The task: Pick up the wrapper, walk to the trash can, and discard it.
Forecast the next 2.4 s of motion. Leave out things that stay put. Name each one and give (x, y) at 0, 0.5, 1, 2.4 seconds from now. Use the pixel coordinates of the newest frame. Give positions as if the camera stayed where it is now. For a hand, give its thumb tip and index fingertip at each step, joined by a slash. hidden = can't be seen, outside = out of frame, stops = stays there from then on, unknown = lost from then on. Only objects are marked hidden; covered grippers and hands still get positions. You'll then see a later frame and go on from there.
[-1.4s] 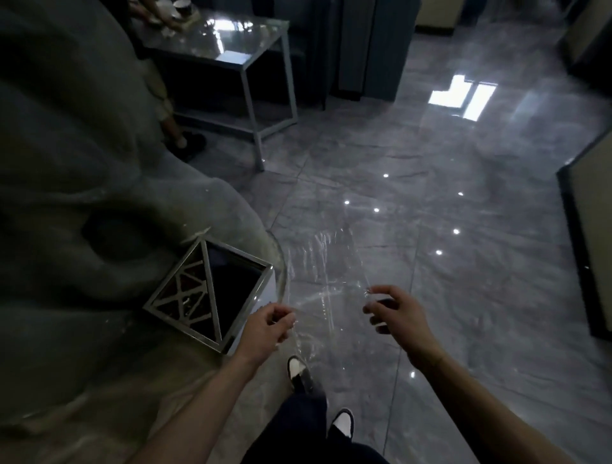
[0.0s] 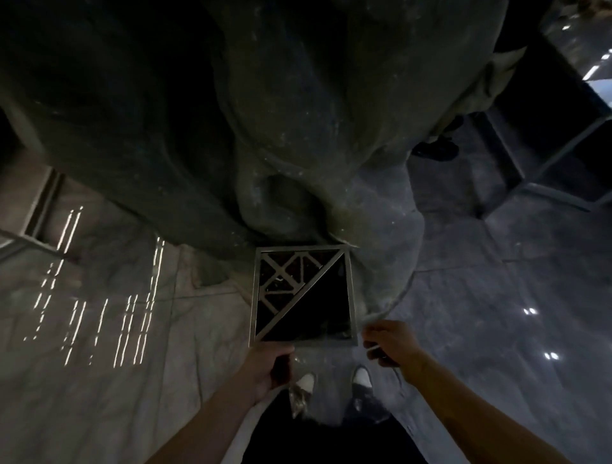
clear plastic wrapper: (330, 371) (327, 370) (323, 343) (316, 324)
left hand: (294, 353)/(294, 351) (290, 352)/(286, 353) (287, 335)/(284, 337) (294, 352)/(294, 336)
right hand: (364, 334)/(363, 337) (355, 329)/(352, 321) (354, 339)/(346, 326) (344, 339)/(340, 320)

